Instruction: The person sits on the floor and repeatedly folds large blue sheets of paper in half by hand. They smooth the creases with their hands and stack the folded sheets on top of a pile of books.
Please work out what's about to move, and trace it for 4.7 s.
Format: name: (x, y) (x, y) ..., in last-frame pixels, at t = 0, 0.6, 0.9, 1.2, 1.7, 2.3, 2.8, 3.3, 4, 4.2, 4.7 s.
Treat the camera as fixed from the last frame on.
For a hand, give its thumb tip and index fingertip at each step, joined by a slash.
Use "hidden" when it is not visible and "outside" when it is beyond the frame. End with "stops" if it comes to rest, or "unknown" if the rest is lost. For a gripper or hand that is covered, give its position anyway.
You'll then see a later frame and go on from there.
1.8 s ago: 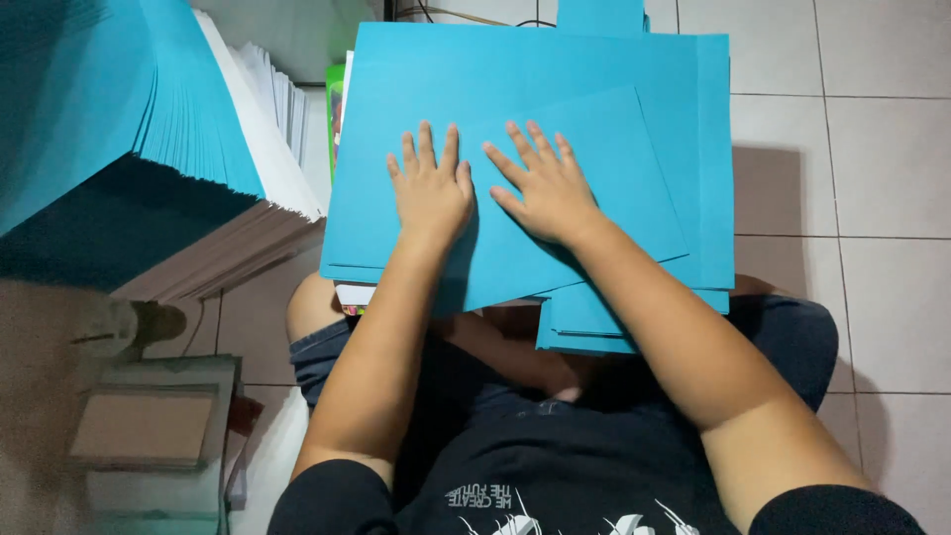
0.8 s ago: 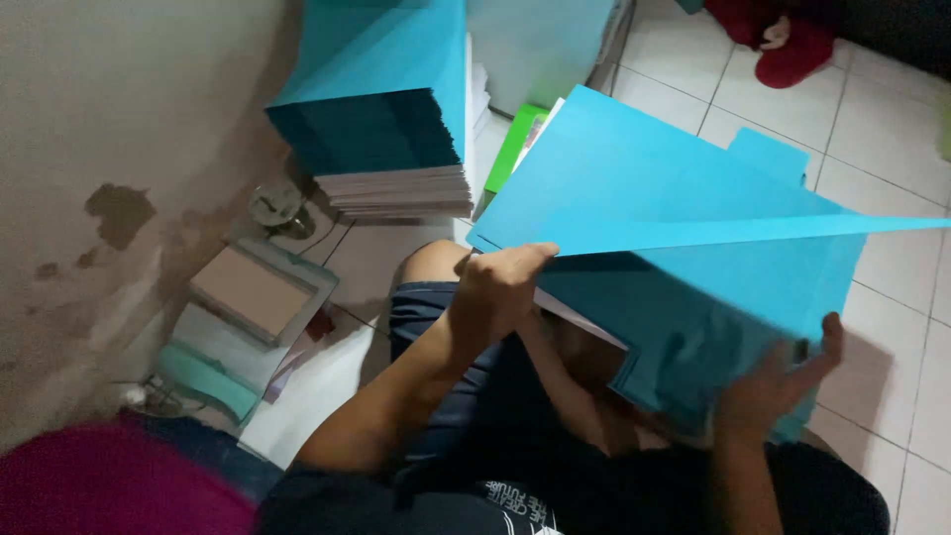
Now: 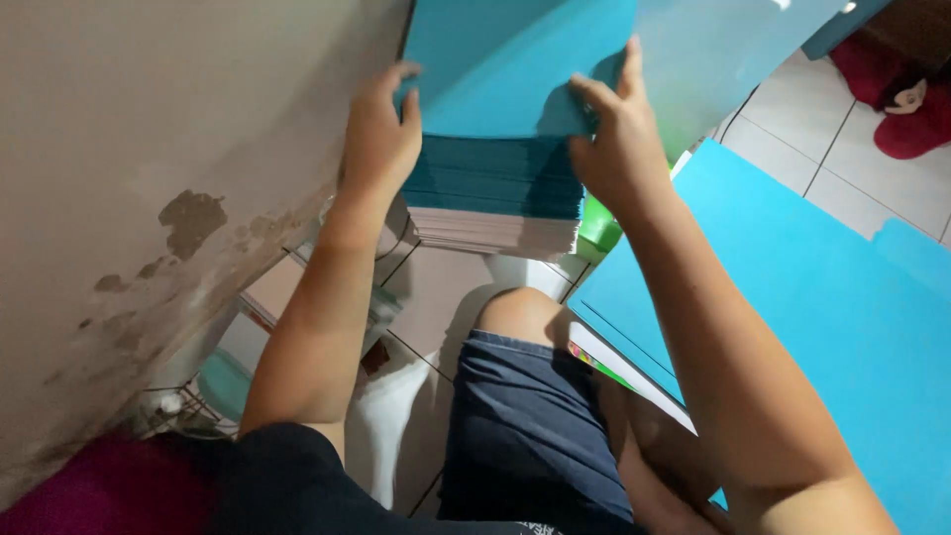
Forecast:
blue paper folder sheet: (517, 56) (505, 66) (525, 51) (566, 91) stops
blue paper folder sheet: (810, 305) (810, 305) (810, 305) (810, 305) (793, 354) (797, 355) (792, 348) (794, 338) (781, 334) (795, 332) (804, 331)
left hand: (409, 89)/(419, 68) (438, 130)/(412, 103) (447, 140)/(412, 110) (634, 319)/(647, 303) (741, 513)/(808, 464) (739, 506)/(816, 447) (735, 499)/(812, 447) (749, 516)/(829, 446) (767, 475)/(784, 439) (775, 452)/(800, 442) (806, 448)/(840, 451)
right hand: (580, 132)/(572, 79) (542, 138)/(557, 115) (550, 149)/(565, 117) (743, 350)/(755, 294) outside/(838, 503) outside/(841, 499) outside/(834, 489) (828, 481)/(920, 475) (827, 475)/(880, 461) outside outside

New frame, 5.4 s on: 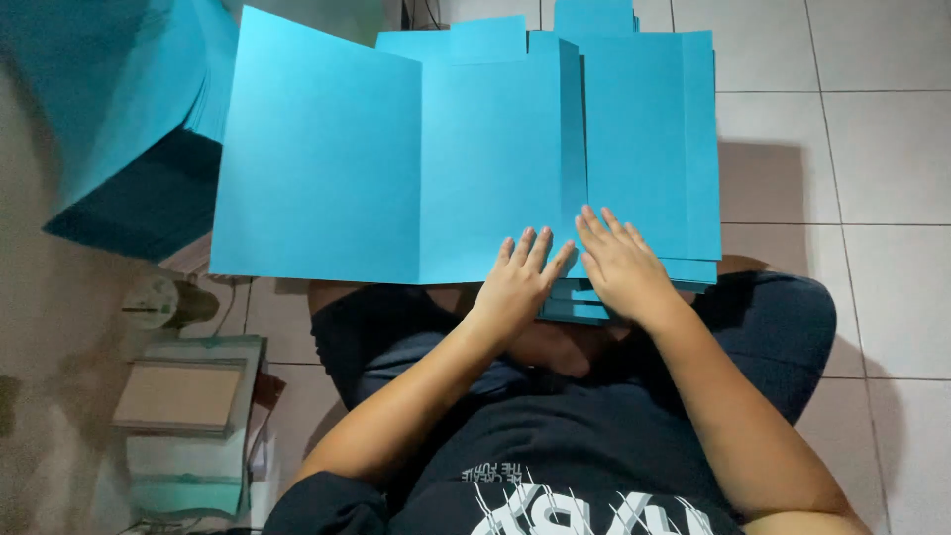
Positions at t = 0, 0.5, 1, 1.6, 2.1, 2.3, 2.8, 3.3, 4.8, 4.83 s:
blue paper folder sheet: (421, 166) (418, 169) (420, 172) (414, 171) (615, 250) (609, 230) (524, 172) (532, 178) (523, 168) (525, 169)
left hand: (537, 277)/(567, 242) (543, 283)/(569, 250) (546, 295)/(570, 244) (554, 259)/(565, 237) (538, 389)/(543, 371) (432, 251)/(427, 241) (415, 166)/(382, 138) (518, 197)/(496, 154) (473, 162)/(436, 128) (473, 165)/(433, 132)
right hand: (584, 252)/(575, 220) (562, 219)/(572, 174) (552, 95)/(560, 58) (618, 204)/(611, 174) (718, 234)/(720, 189) (707, 223)/(705, 200) (637, 178)/(651, 145) (542, 216)/(551, 170) (575, 134)/(603, 90) (585, 139)/(615, 95)

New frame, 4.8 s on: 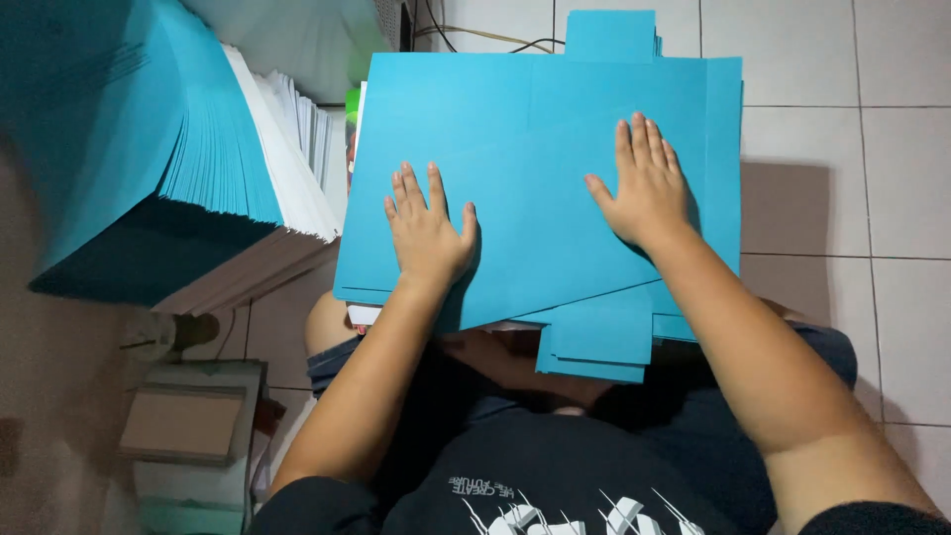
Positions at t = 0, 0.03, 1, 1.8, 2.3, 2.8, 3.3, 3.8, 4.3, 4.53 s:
blue paper folder sheet: (528, 215) (529, 217) (540, 213) (530, 229) (419, 157) (66, 209) (46, 181) (55, 170) (108, 167) (108, 167)
blue paper folder sheet: (505, 97) (505, 97) (505, 97) (505, 97) (505, 97) (505, 97) (505, 97) (505, 97) (505, 97) (537, 177)
left hand: (473, 210)/(433, 171) (473, 213)/(431, 176) (483, 177)/(459, 133) (462, 343)/(479, 279) (316, 356)/(331, 327) outside (10, 277)/(18, 245) (27, 274)/outside (520, 307)/(525, 291) (572, 373)/(595, 298)
right hand: (585, 181)/(618, 130) (595, 187)/(631, 136) (497, 177)/(494, 130) (650, 262)/(688, 228) (533, 333)/(566, 293) (152, 278)/(85, 211) (100, 207)/(111, 186) (134, 208)/(132, 158) (594, 306)/(585, 277) (633, 365)/(632, 317)

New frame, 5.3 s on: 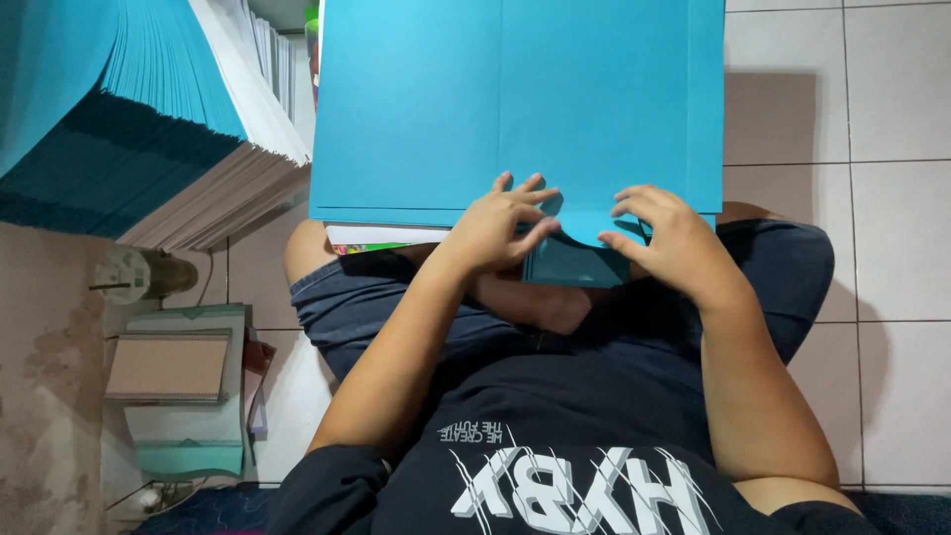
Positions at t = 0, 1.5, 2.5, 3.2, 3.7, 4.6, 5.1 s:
blue paper folder sheet: (517, 92) (516, 93) (445, 85) (440, 82) (439, 90) (565, 90) (508, 108)
left hand: (556, 227)/(553, 228) (555, 216)/(556, 179) (548, 228)/(581, 195) (553, 236)/(579, 204) (559, 227)/(579, 202) (369, 110)/(373, 95) (476, 161)/(429, 113)
right hand: (606, 238)/(613, 216) (608, 178)/(644, 131) (594, 211)/(594, 170) (588, 145)/(612, 94) (602, 28)/outside (688, 106)/(718, 68) (632, 106)/(655, 70)

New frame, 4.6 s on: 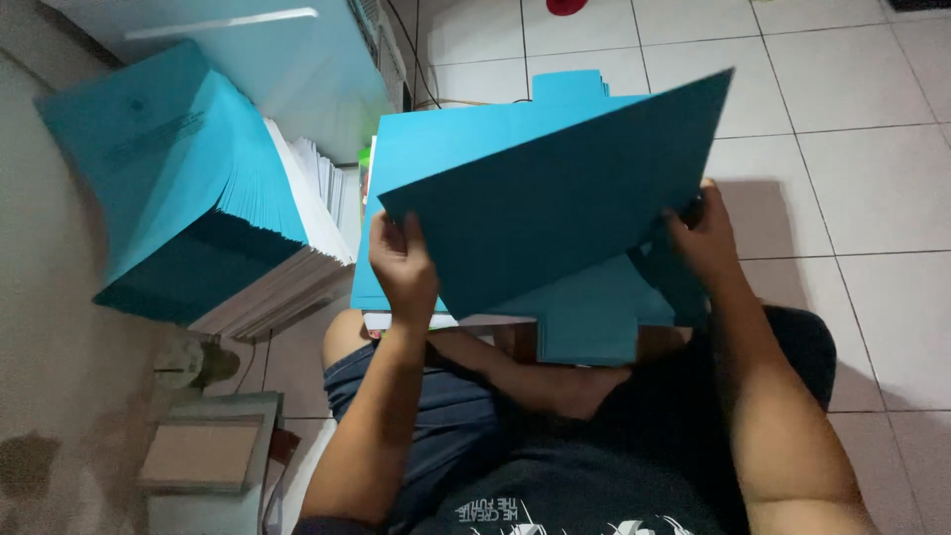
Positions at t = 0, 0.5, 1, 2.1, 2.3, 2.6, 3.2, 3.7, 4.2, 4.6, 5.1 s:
blue paper folder sheet: (557, 201) (517, 216) (532, 218) (524, 219) (531, 218) (528, 220) (533, 221) (538, 213) (530, 219) (543, 239) (537, 215)
left hand: (409, 217)/(412, 206) (490, 256)/(453, 221) (474, 225)/(449, 197) (471, 221)/(432, 195) (471, 223)/(436, 195) (467, 223)/(433, 193) (527, 264)/(518, 231) (480, 205)/(466, 175) (469, 202)/(440, 178) (484, 244)/(446, 211) (415, 329)/(425, 301)
right hand: (659, 210)/(679, 182) (618, 212)/(633, 185) (562, 228)/(576, 190) (584, 216)/(614, 181) (489, 222)/(498, 182) (545, 167)/(564, 130) (588, 209)/(608, 170) (489, 217)/(479, 183) (585, 186)/(609, 153) (606, 227)/(656, 188) (637, 175)/(607, 155)

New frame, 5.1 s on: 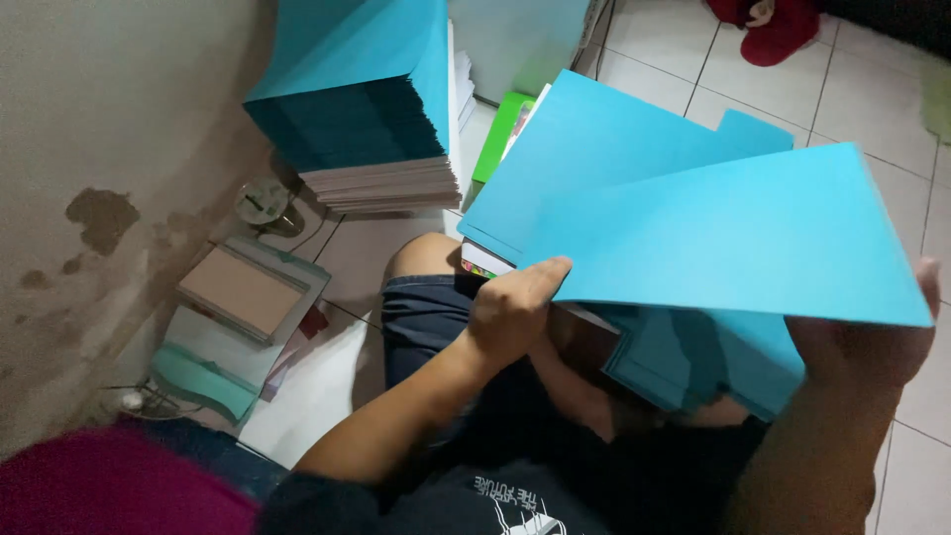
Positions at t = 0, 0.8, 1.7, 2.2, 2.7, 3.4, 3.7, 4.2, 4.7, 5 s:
blue paper folder sheet: (728, 238) (333, 28) (339, 20) (351, 37) stops
blue paper folder sheet: (624, 156) (624, 156) (624, 156) (624, 156) (662, 219) (668, 217) (660, 227) stops
left hand: (542, 282)/(565, 262) (264, 38)/(232, 3) (279, 80)/(255, 58) (327, 135)/(295, 106) (625, 361)/(669, 303) (656, 360)/(666, 306) (635, 355)/(661, 304) (650, 328)/(673, 281) (649, 316)/(671, 291) (646, 312)/(671, 290)
right hand: (880, 250)/(848, 217) (427, 46)/(419, 6) (388, 73)/(422, 42) (480, 171)/(516, 107) (662, 382)/(682, 329) (681, 376)/(691, 341) (686, 371)/(690, 342) (707, 332)/(736, 306) (672, 308)/(713, 286) (700, 312)/(743, 292)

